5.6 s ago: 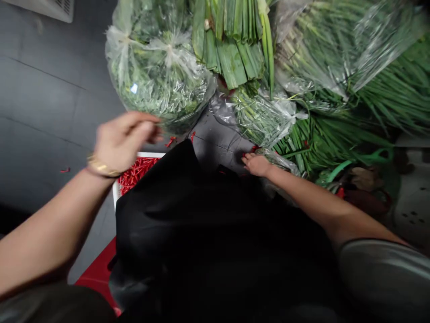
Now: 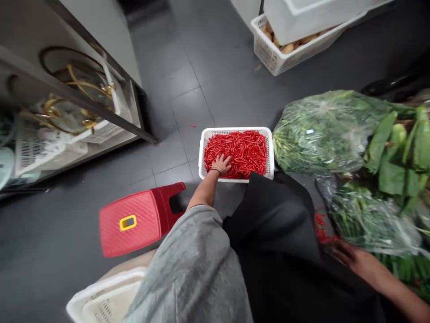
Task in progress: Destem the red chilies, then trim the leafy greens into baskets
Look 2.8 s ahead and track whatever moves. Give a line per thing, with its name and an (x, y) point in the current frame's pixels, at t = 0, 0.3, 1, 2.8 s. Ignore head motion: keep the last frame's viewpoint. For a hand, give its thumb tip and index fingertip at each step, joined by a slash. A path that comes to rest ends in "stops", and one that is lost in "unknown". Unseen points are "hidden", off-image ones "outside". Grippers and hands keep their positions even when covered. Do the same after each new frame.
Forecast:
single red chili: (193, 126) (193, 126) (193, 126) (189, 114)
right hand: (335, 249)/(330, 249) (326, 195)/(322, 194) (255, 140)/(259, 142) (294, 190)/(291, 193)

